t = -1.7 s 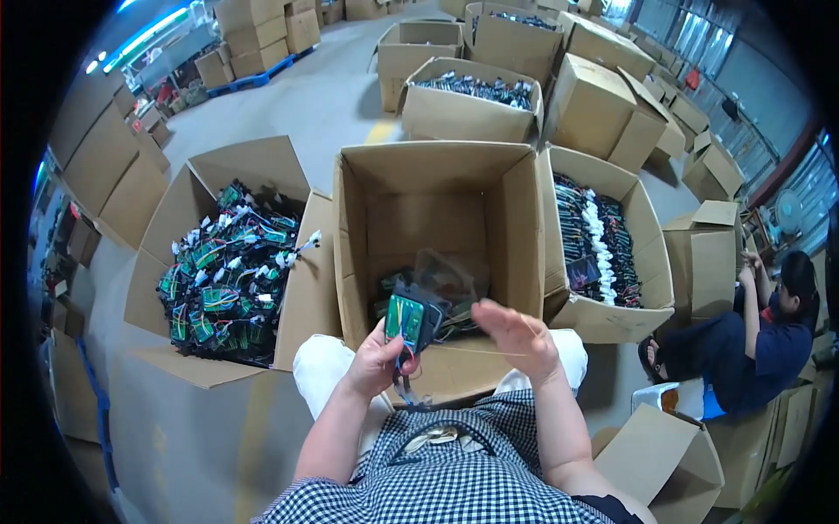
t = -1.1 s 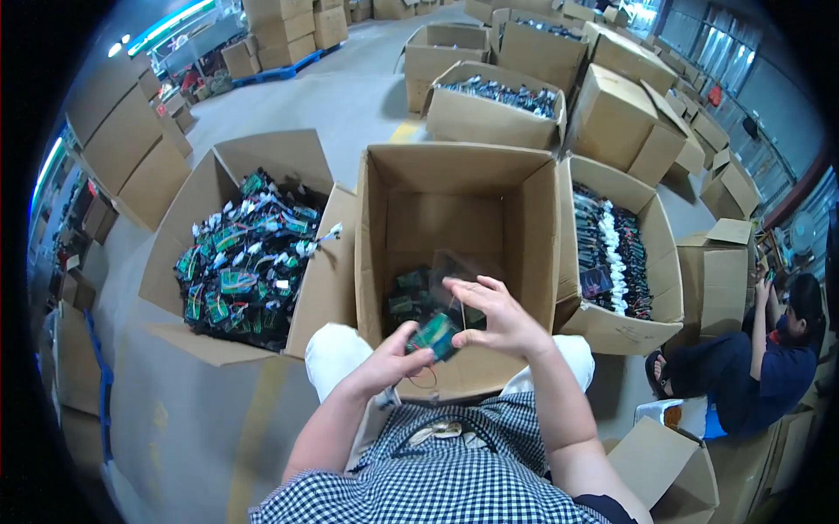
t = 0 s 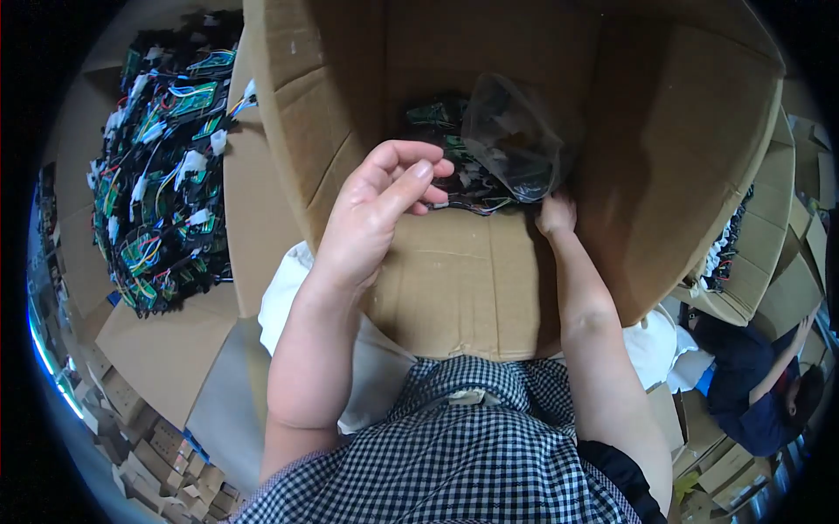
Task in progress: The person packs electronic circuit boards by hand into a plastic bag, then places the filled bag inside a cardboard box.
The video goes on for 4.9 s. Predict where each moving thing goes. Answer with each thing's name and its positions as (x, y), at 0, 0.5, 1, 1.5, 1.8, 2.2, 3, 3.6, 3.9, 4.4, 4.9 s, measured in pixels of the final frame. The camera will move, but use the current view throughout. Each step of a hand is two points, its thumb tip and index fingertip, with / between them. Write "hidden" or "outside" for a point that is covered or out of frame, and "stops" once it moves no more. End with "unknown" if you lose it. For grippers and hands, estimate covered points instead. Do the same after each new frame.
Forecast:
pair of wired circuit board modules: hidden (538, 225) (516, 306) (522, 289) (526, 279) (509, 235) (412, 139) (479, 335) (439, 354) (510, 437) hidden
left hand: (428, 163)/(442, 154) (479, 204)/(471, 182) (519, 304)/(521, 263) (519, 265)/(522, 254) (522, 305)/(530, 255) (507, 274)/(498, 239) (433, 167)/(419, 146) (447, 372)/(488, 317) (429, 392)/(440, 341) (484, 457)/(487, 428) (74, 352)/(75, 285)
right hand: (547, 211)/(551, 189) (566, 240)/(562, 232) (584, 321)/(573, 313) (562, 275)/(566, 250) (527, 299)/(543, 238) (543, 202)/(532, 179) (544, 160)/(549, 162) (560, 343)/(564, 329) (544, 427)/(518, 415) (651, 322)/(604, 282) (681, 239)/(679, 221)

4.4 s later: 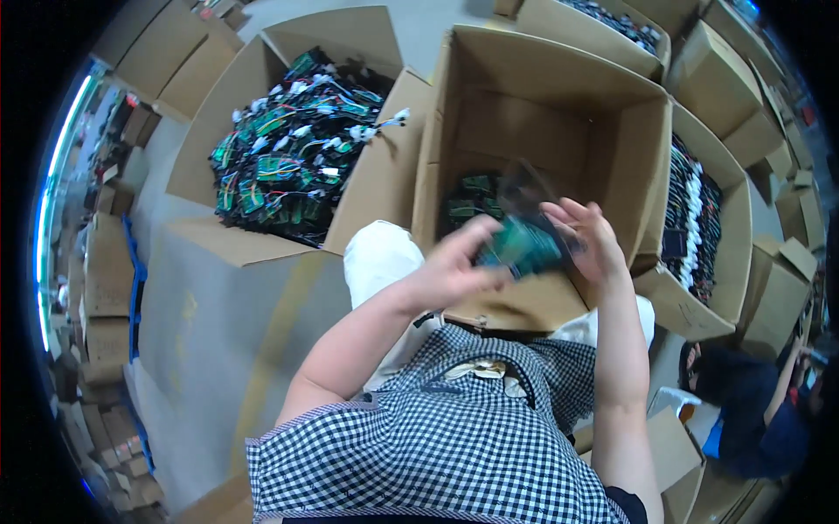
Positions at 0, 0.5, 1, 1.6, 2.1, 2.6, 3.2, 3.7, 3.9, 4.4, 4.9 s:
pair of wired circuit board modules: (523, 246) (271, 81) hidden hidden hidden hidden hidden hidden hidden hidden hidden
pair of wired circuit board modules: hidden hidden hidden hidden (508, 202) (500, 187) (474, 173) (485, 175) (482, 173) (509, 234) (518, 244)
left hand: (508, 274)/(509, 247) (252, 132)/(279, 116) (500, 201)/(500, 201) (500, 234)/(493, 223) (484, 156)/(495, 168) (507, 193)/(515, 169) (479, 176)/(476, 172) (491, 179)/(484, 176) (486, 178)/(482, 179) (501, 235)/(518, 237) (516, 260)/(520, 246)
right hand: (591, 206)/(564, 202) (619, 207)/(617, 200) (486, 235)/(485, 223) (469, 227)/(471, 210) (513, 206)/(521, 195) (511, 195)/(519, 183) (514, 204)/(513, 202) (536, 213)/(539, 214) (531, 205)/(534, 206) (532, 241)/(537, 237) (619, 303)/(593, 228)

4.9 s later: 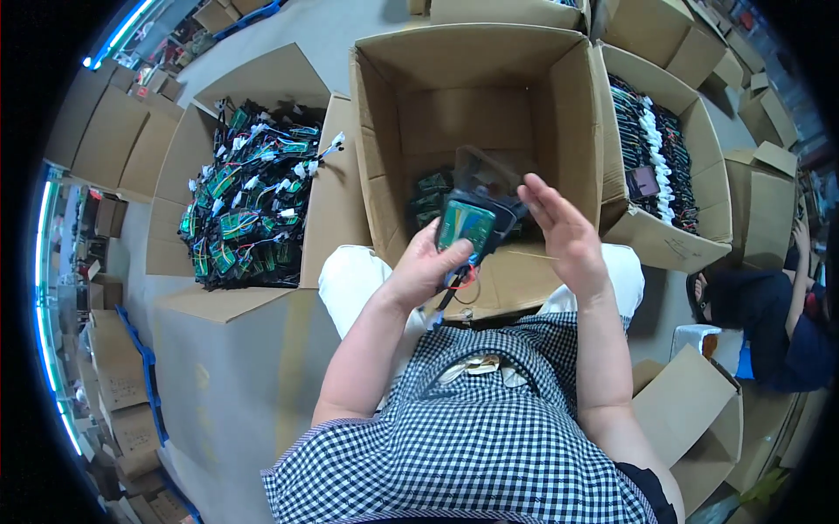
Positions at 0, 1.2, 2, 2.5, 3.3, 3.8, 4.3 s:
pair of wired circuit board modules: hidden hidden hidden (457, 164) (468, 205) (466, 211) (431, 171)
left hand: (470, 244)/(475, 229) (328, 174)/(336, 165) (455, 179)/(452, 180) (473, 188)/(441, 158) (478, 216)/(472, 182) (458, 219)/(452, 207) (433, 182)/(424, 176)
right hand: (585, 257)/(540, 190) (490, 238)/(492, 229) (435, 238)/(435, 226) (461, 192)/(476, 159) (480, 222)/(493, 200) (497, 188)/(487, 184) (495, 199)/(502, 199)

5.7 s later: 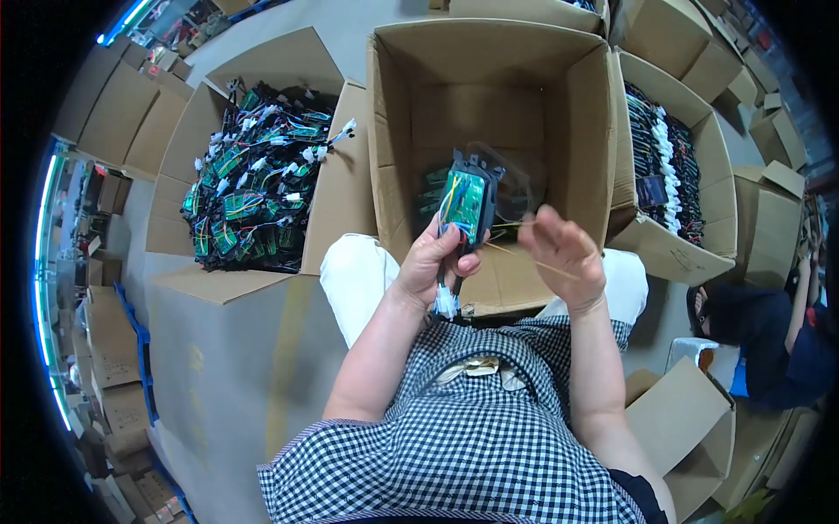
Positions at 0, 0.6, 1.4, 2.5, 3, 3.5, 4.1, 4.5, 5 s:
pair of wired circuit board modules: (468, 202) (443, 207) hidden hidden hidden hidden hidden hidden hidden
pair of wired circuit board modules: hidden hidden hidden (454, 188) (482, 189) (484, 198) (444, 154) (439, 149) (486, 197)
rubber band: (527, 259) (496, 219) hidden hidden hidden hidden hidden hidden hidden
left hand: (451, 226)/(470, 209) (441, 237)/(439, 221) (352, 168)/(357, 160) (438, 154)/(434, 155) (439, 149)/(439, 146) (487, 215)/(477, 196) (444, 164)/(438, 163) (436, 157)/(438, 158) (465, 206)/(480, 199)
right hand: (591, 269)/(568, 218) (517, 222)/(509, 180) (521, 238)/(523, 232) (460, 195)/(463, 188) (495, 190)/(499, 164) (499, 199)/(505, 171) (500, 197)/(505, 195) (505, 188)/(505, 186) (507, 206)/(510, 200)

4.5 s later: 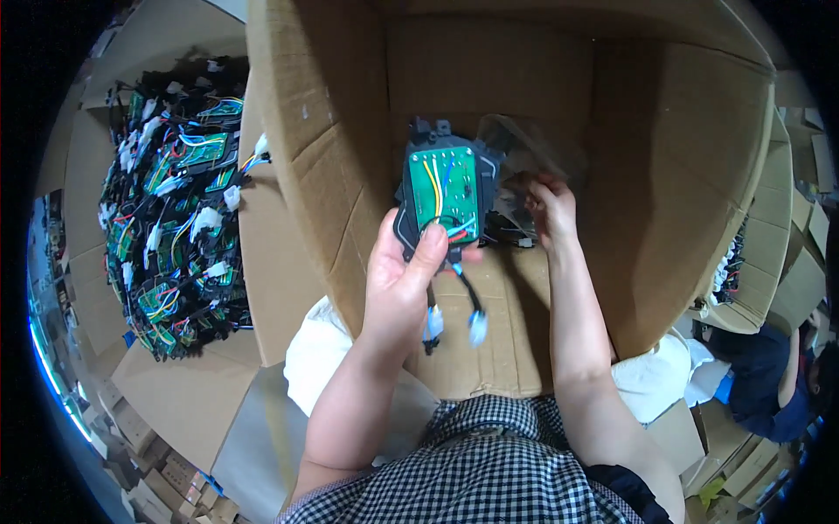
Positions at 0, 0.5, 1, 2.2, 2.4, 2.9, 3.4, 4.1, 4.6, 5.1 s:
pair of wired circuit board modules: (444, 193) (533, 325) (523, 427) hidden hidden hidden hidden hidden hidden hidden
pair of wired circuit board modules: hidden hidden hidden hidden hidden hidden (477, 259) (559, 260) (537, 294) (443, 195)
left hand: (441, 224)/(441, 204) (497, 358)/(521, 322) (481, 450)/(513, 416) (198, 337)/(205, 286) (397, 264)/(415, 239) (417, 218)/(434, 198) (430, 215)/(444, 196) (498, 249)/(499, 223) (543, 330)/(540, 285) (458, 226)/(444, 211)
right hand: (532, 185)/(532, 181) (562, 330)/(569, 322) (656, 476)/(652, 439) (557, 281)/(556, 261) (472, 263)/(476, 248) (427, 253)/(433, 245) (483, 263)/(479, 250) (557, 287)/(558, 265) (553, 290)/(566, 240) (527, 178)/(527, 175)

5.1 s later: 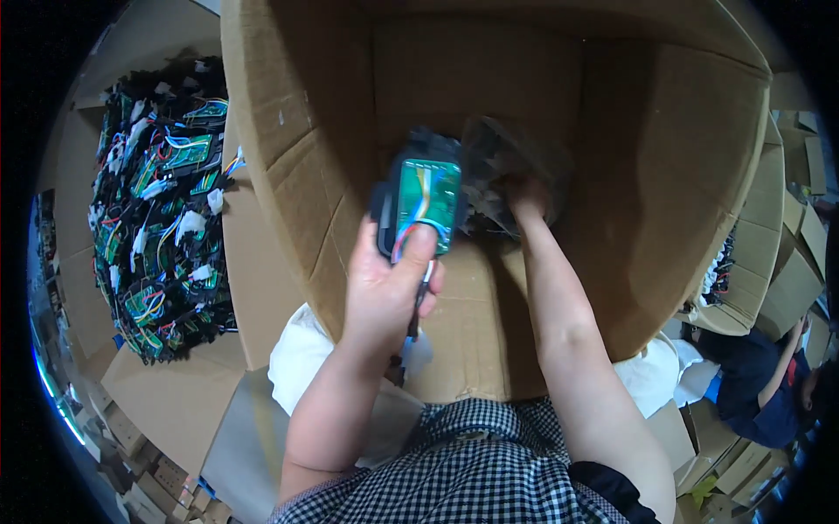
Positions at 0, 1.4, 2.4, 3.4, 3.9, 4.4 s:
pair of wired circuit board modules: (422, 203) (487, 424) (60, 332) hidden hidden hidden
pair of wired circuit board modules: hidden hidden hidden hidden (499, 333) (519, 394)
left hand: (437, 235)/(424, 218) (462, 446)/(483, 408) (123, 393)/(127, 334) (455, 275)/(457, 257) (482, 341)/(517, 289) (494, 383)/(512, 302)
right hand: (511, 181)/(511, 178) (616, 478)/(607, 440) (645, 298)/(641, 271) (513, 240)/(521, 233) (493, 308)/(487, 289) (539, 399)/(528, 376)

